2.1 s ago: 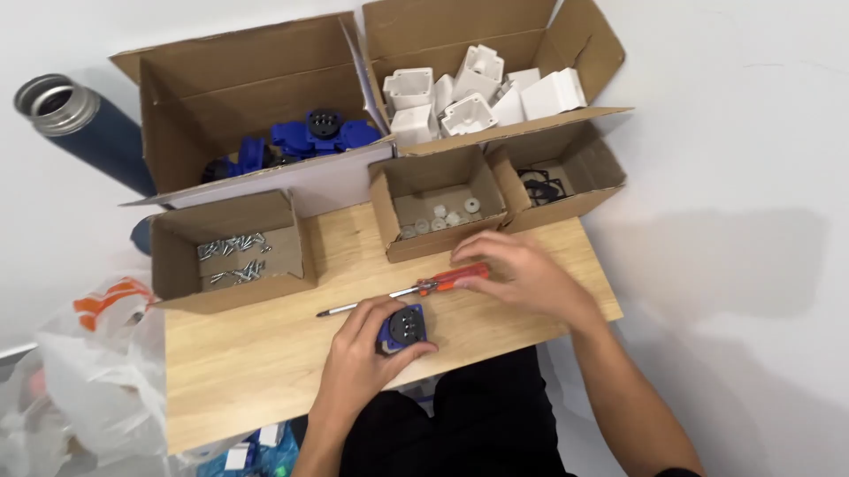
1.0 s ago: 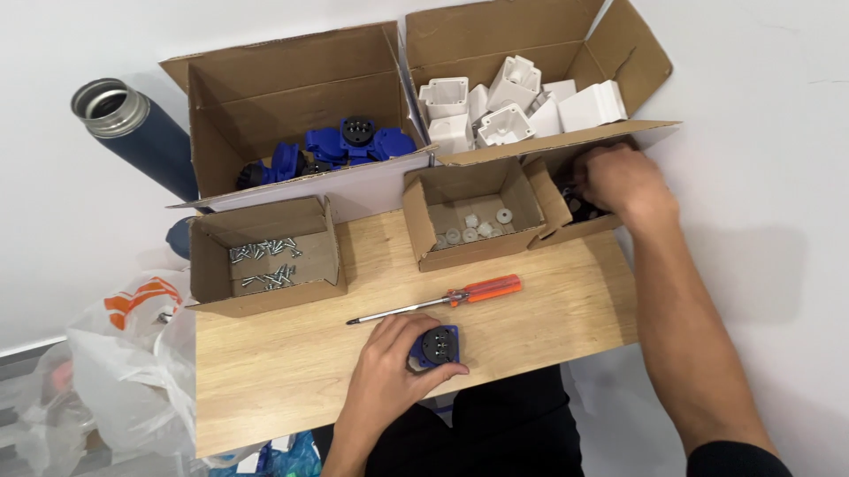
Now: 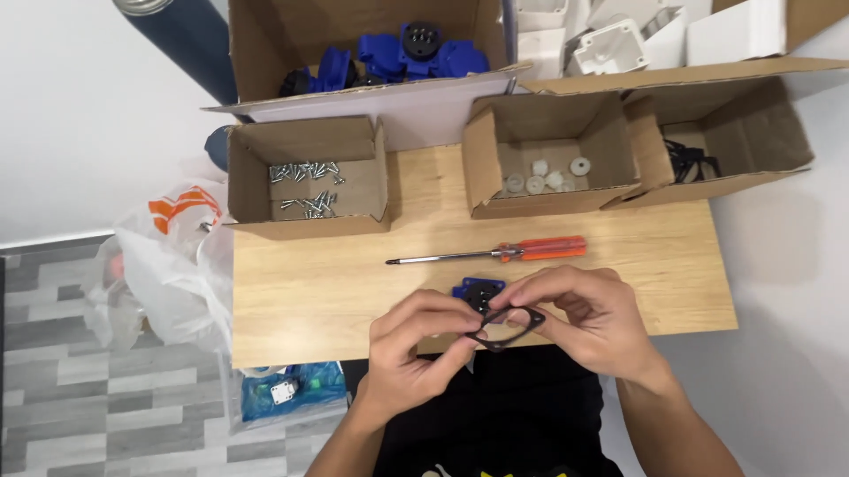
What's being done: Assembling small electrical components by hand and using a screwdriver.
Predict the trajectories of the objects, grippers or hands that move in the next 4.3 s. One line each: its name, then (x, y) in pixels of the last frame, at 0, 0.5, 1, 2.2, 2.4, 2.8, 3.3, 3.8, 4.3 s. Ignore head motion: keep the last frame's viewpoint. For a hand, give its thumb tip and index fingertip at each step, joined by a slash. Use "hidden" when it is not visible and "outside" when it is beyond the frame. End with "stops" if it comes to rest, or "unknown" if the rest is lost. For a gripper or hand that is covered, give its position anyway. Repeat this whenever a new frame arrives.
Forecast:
blue socket with black terminal core: (479, 295) (481, 297) (483, 297) (486, 304) (487, 307) (487, 308) (495, 311) (501, 313) (499, 317)
black rubber gasket: (505, 326) (489, 294) (484, 297) (485, 303) (487, 306) (487, 309) (495, 314) (502, 317) (500, 321)
left hand: (475, 334)/(473, 321) (468, 311)/(466, 310) (467, 310)/(466, 309) (454, 318)/(465, 324) (453, 318)/(467, 325) (476, 335)/(468, 331) (488, 328)/(488, 294) (482, 323)/(490, 311) (488, 313)/(485, 308)
right hand: (514, 319)/(513, 303) (509, 321)/(505, 313) (510, 314)/(499, 308) (522, 327)/(510, 324) (524, 324)/(513, 326) (524, 331)/(512, 330) (516, 306)/(508, 292) (518, 307)/(519, 302) (514, 319)/(519, 310)

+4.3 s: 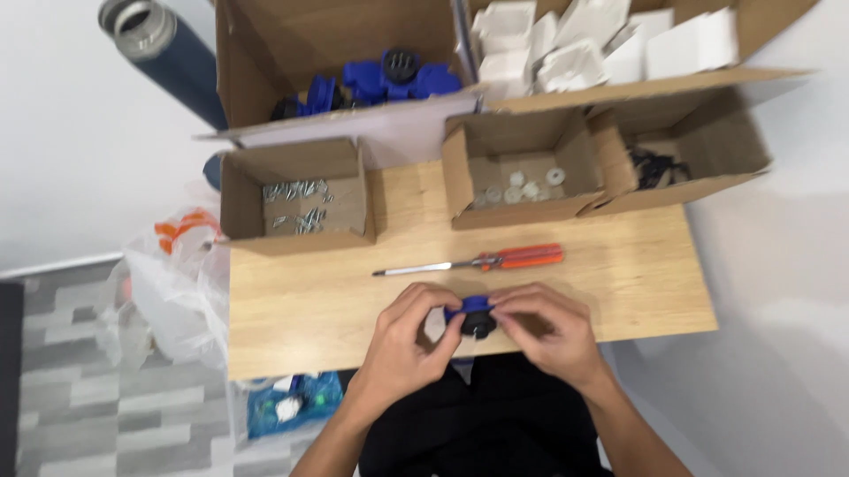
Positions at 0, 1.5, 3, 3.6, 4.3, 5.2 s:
blue socket with black terminal core: (474, 317) (448, 303) (485, 317) (484, 320) (484, 319) (465, 316)
black rubber gasket: (475, 321) (453, 305) hidden hidden hidden hidden
white plastic housing: (690, 44) (687, 27) (483, 315) (482, 323) (479, 323) (461, 319)
left hand: (462, 313)/(459, 308) (465, 334)/(461, 275) (524, 334)/(484, 283) (523, 341)/(485, 282) (513, 343)/(479, 296) (481, 349)/(469, 295)
right hand: (490, 320)/(494, 310) (647, 70)/(703, 11) (485, 336)/(486, 277) (480, 329)/(488, 281) (477, 334)/(485, 281) (536, 322)/(534, 280)

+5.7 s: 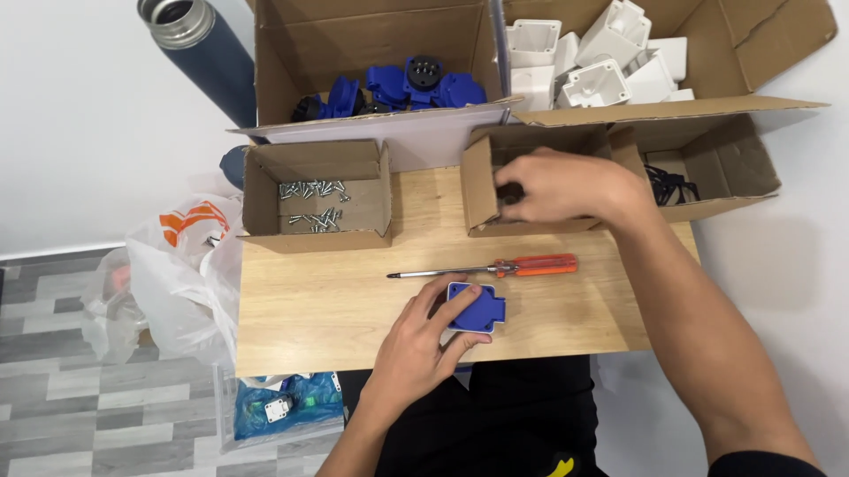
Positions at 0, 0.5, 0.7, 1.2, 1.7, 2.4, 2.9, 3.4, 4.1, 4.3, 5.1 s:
blue socket with black terminal core: (475, 307) (473, 307) (474, 306) (467, 305) (463, 304) (462, 304) (461, 322) (485, 360) (450, 323) (454, 323) (445, 315)
white plastic housing: (471, 310) (469, 309) (470, 309) (466, 306) (463, 304) (462, 304) (467, 301) (479, 326) (447, 325) (451, 325) (445, 317)
small translucent white grommet: hidden hidden hidden (549, 194) (513, 303) (499, 309) (499, 315) hidden hidden hidden hidden
orange-handled screwdriver: (495, 268) (495, 268) (495, 268) (495, 268) (495, 268) (495, 268) (495, 268) (495, 268) (496, 269) (497, 268) (429, 170)
left hand: (486, 338)/(477, 287) (485, 336)/(475, 286) (487, 336)/(475, 287) (481, 332)/(467, 286) (479, 329)/(462, 284) (477, 331)/(460, 285) (467, 332)/(459, 306) (485, 366)/(465, 327) (467, 356)/(446, 307) (467, 357)/(445, 305) (457, 340)/(434, 297)
right hand: (505, 210)/(488, 207) (527, 200)/(503, 201) (527, 206)/(514, 210) (530, 218)/(538, 195) (514, 319)/(513, 298) (501, 318)/(498, 306) (500, 327)/(499, 310) (522, 320)/(507, 319) (533, 300)/(537, 259) (537, 292)/(533, 260) (471, 186)/(471, 154)

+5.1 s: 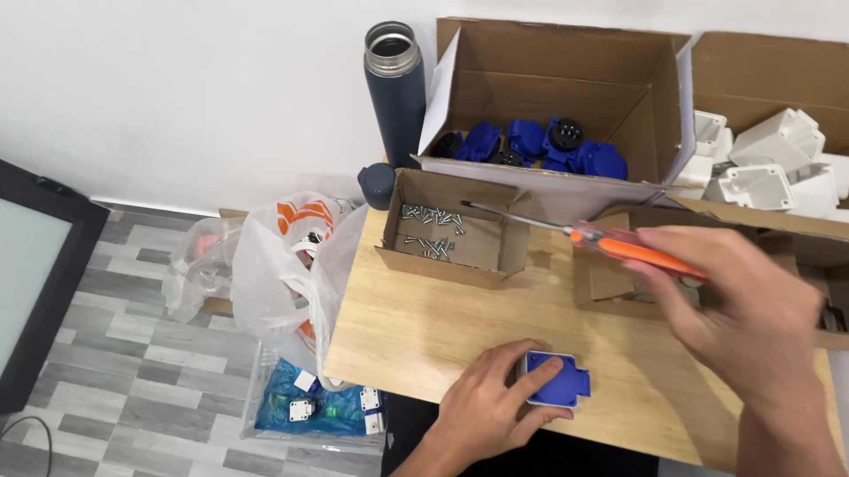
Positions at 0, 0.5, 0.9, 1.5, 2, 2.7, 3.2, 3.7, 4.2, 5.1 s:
blue socket with black terminal core: (556, 380) (555, 379) (559, 383) (567, 383) (567, 383) (567, 383) (567, 383) (568, 382) (567, 362) (575, 354)
white plastic housing: (552, 382) (551, 380) (554, 383) (559, 383) (559, 383) (559, 383) (559, 383) (562, 383) (564, 363) (570, 356)
orange-handled screwdriver: (578, 235) (533, 229) (618, 263) (666, 422) (663, 432) outside outside (776, 472) (733, 427) (701, 391)
small silver screw: hidden hidden (486, 222) (505, 368) (503, 370) (534, 442) outside (595, 417) (603, 394) (634, 383)
left hand: (567, 411)/(555, 361) (568, 409)/(556, 359) (574, 425)/(553, 361) (524, 384)/(525, 355) (510, 378)/(515, 366) (535, 448)/(547, 439) outside (584, 428)/(578, 374) (586, 393)/(589, 361) (598, 381)/(608, 344)
right hand: (635, 265)/(645, 235) (570, 250)/(572, 229) (687, 295)/(704, 269) (749, 458)/(754, 435) outside/(745, 460) outside outside outside (824, 474)/(797, 406) (737, 429)/(815, 370)

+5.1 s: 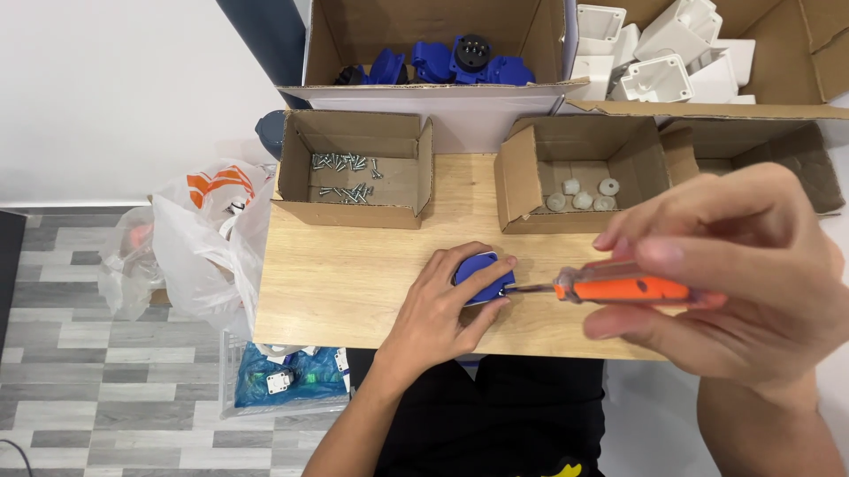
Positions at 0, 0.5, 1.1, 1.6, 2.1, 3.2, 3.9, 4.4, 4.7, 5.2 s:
orange-handled screwdriver: (560, 286) (556, 287) (551, 285) (556, 288) (549, 290) (549, 291) (545, 289) (543, 290) stops
right hand: (598, 317)/(654, 244) (574, 300)/(638, 246) (575, 295)/(634, 237) (611, 300)/(637, 248) (609, 294)/(612, 247) (598, 299)/(605, 244) (566, 302)/(598, 241) (577, 300)/(600, 244) (573, 312)/(590, 235) (553, 324)/(572, 251)

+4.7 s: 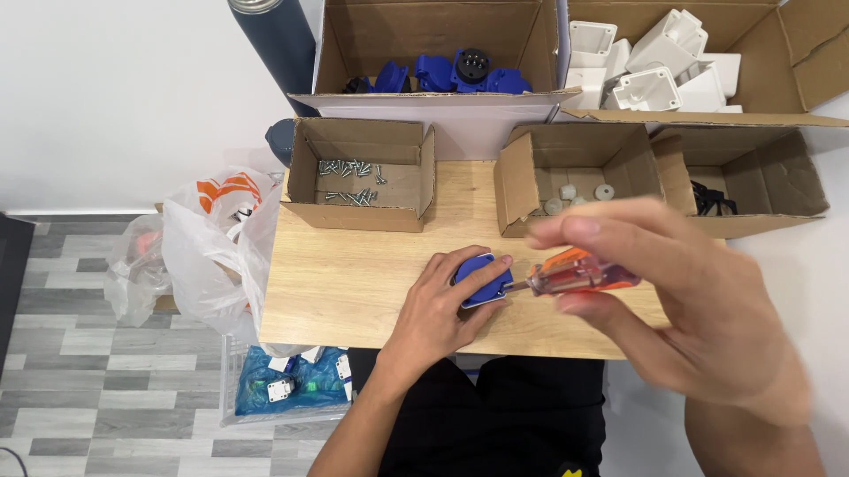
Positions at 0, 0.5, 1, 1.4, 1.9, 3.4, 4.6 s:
orange-handled screwdriver: (536, 281) (533, 284) (534, 285) (535, 286) (540, 285) (530, 279) (597, 276)
left hand: (505, 303)/(507, 260) (506, 303)/(507, 259) (506, 303)/(507, 260) (507, 305)/(507, 260) (507, 303)/(508, 260) (507, 302)/(507, 261) (463, 292)/(466, 253)
right hand: (565, 302)/(578, 227) (547, 313)/(563, 242) (568, 302)/(564, 253) (539, 309)/(577, 244) (535, 301)/(587, 243) (559, 288)/(570, 233) (671, 221)/(668, 247)

